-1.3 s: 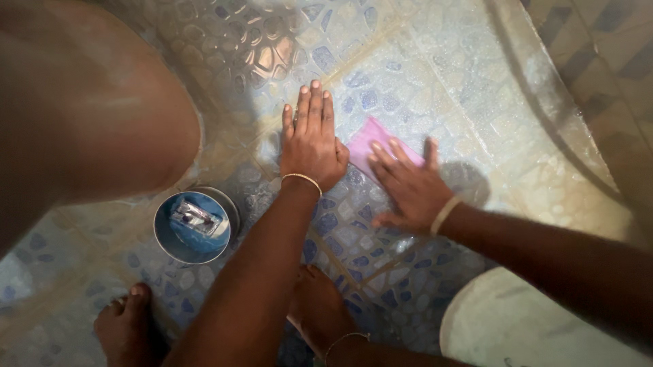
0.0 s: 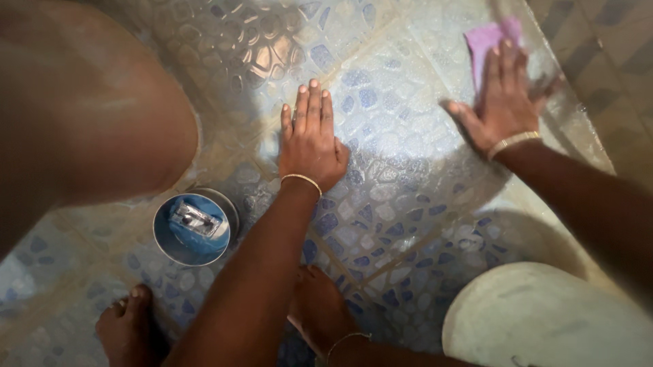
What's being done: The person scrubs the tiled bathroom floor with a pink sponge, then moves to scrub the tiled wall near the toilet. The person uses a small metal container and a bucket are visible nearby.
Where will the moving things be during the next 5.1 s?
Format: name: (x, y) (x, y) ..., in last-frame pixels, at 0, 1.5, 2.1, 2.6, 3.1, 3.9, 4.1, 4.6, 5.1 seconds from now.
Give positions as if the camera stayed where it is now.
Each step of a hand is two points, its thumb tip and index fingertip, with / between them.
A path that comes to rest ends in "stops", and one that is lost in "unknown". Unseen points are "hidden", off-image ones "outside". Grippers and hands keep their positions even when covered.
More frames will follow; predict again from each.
pink sponge pad: (494, 51) (379, 76) (431, 131) (452, 38) (397, 157) (421, 144) (369, 144) (519, 64) (508, 53)
right hand: (441, 103)/(490, 48) (353, 151)/(378, 79) (409, 200)/(435, 136) (410, 95)/(446, 35) (392, 226)/(391, 155) (407, 213)/(421, 148) (363, 209)/(371, 140) (442, 165)/(487, 108) (454, 99)/(508, 39)

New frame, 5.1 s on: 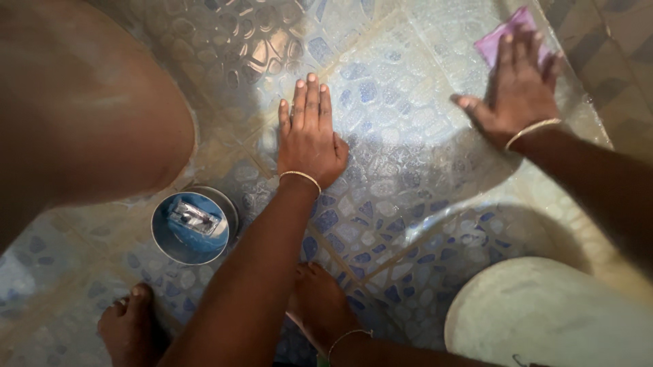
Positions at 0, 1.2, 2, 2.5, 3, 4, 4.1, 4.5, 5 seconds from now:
pink sponge pad: (509, 43) (461, 78) (372, 139) (452, 7) (367, 246) (456, 169) (404, 220) (454, 73) (348, 223)
left hand: (332, 137)/(320, 86) (333, 136)/(321, 86) (333, 134)/(320, 86) (345, 130)/(319, 88) (300, 157)/(290, 119) (360, 171)/(336, 118) (353, 146)/(326, 93) (358, 140)/(326, 84) (361, 151)/(330, 90)
right hand: (454, 92)/(510, 29) (432, 151)/(454, 77) (372, 195)/(357, 131) (392, 49)/outside (280, 292)/(269, 272) (443, 223)/(442, 175) (416, 275)/(376, 231) (414, 135)/(435, 60) (368, 274)/(334, 234)

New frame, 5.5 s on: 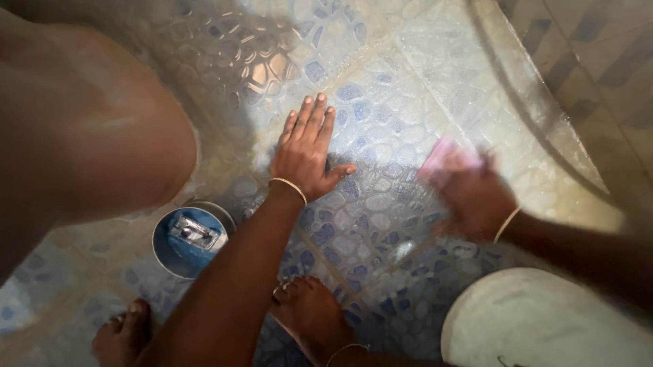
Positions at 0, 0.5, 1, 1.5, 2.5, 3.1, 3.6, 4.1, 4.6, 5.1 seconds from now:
pink sponge pad: (447, 163) (345, 108) (439, 115) (293, 112) (470, 45) (456, 22) (481, 43) (407, 97) (416, 151) (447, 148)
left hand: (357, 166)/(328, 109) (349, 160)/(318, 97) (356, 169)/(322, 98) (372, 121)/(330, 80) (342, 148)/(307, 104) (347, 151)/(307, 105) stops
right hand: (430, 222)/(426, 173) (334, 172)/(320, 122) (398, 170)/(424, 108) (318, 134)/(315, 89) (404, 82)/(458, 37) (399, 80)/(435, 21) (375, 125)/(408, 60) (369, 166)/(397, 100) (415, 212)/(402, 161) (424, 237)/(432, 175)

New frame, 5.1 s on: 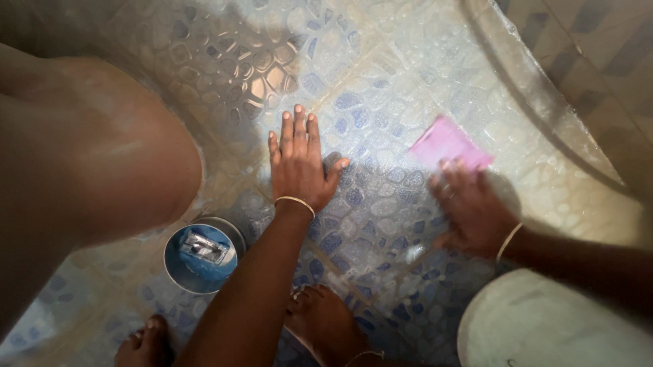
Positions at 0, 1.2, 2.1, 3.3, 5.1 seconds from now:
pink sponge pad: (449, 149) (422, 216) (446, 155) (375, 160) hidden
right hand: (431, 241)/(436, 177) (400, 286)/(374, 231) (417, 242)/(414, 184) (365, 234)/(354, 171) unknown

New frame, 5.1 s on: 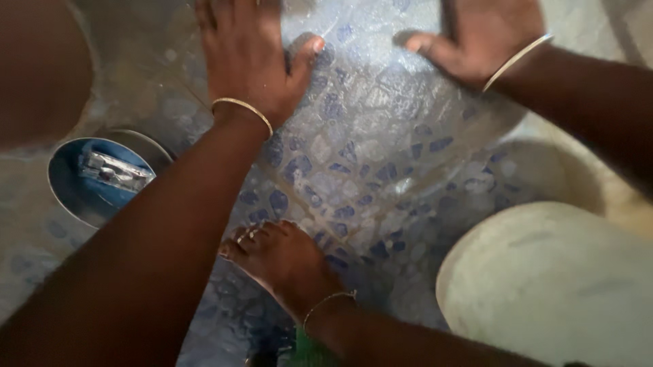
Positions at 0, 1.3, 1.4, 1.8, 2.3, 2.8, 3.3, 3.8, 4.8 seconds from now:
pink sponge pad: hidden (305, 40) (297, 73) (141, 168) (63, 316) outside outside hidden hidden
small metal container with blue soap: (104, 181) (104, 181) (104, 181) (143, 178) (109, 224) (114, 285) outside outside outside
left hand: (315, 45)/outside (191, 153)/(168, 96) (134, 174)/(104, 137) (116, 192)/(114, 192) (97, 231)/(106, 224) (94, 273)/(103, 261) (68, 253)/(61, 228) unknown

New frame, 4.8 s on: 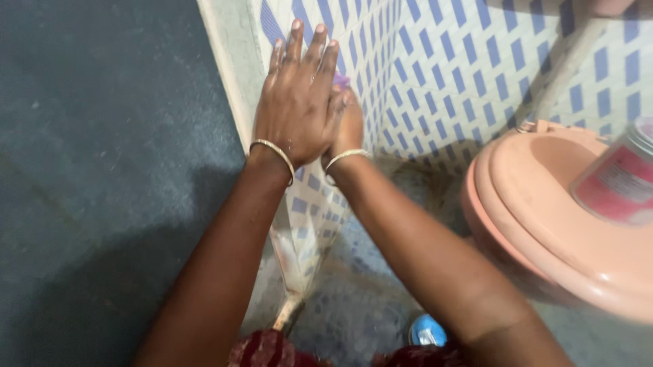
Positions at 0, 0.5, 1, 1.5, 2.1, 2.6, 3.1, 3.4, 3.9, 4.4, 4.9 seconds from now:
pink sponge pad: (340, 82) (336, 113) (329, 83) (320, 67) (310, 49) (298, 93) (336, 123) (339, 108) (343, 77) (342, 89) (340, 99)
left hand: (339, 95)/(329, 45) (322, 88)/(312, 45) (361, 117)/(332, 71) (371, 111)/(340, 59) (366, 110)/(345, 60) (349, 108)/(330, 44) (363, 120)/(328, 52) (361, 135)/(335, 61) (358, 139)/(335, 63) (359, 124)/(334, 65) (336, 111)/(333, 88)
right hand: (329, 88)/(319, 85) (309, 133)/(324, 99) (291, 135)/(289, 113) (291, 162)/(289, 150) (303, 122)/(309, 102) (274, 157)/(275, 133) (300, 131)/(322, 112) (267, 168)/(267, 147) (295, 119)/(303, 94) (258, 168)/(259, 147) (296, 130)/(294, 110)

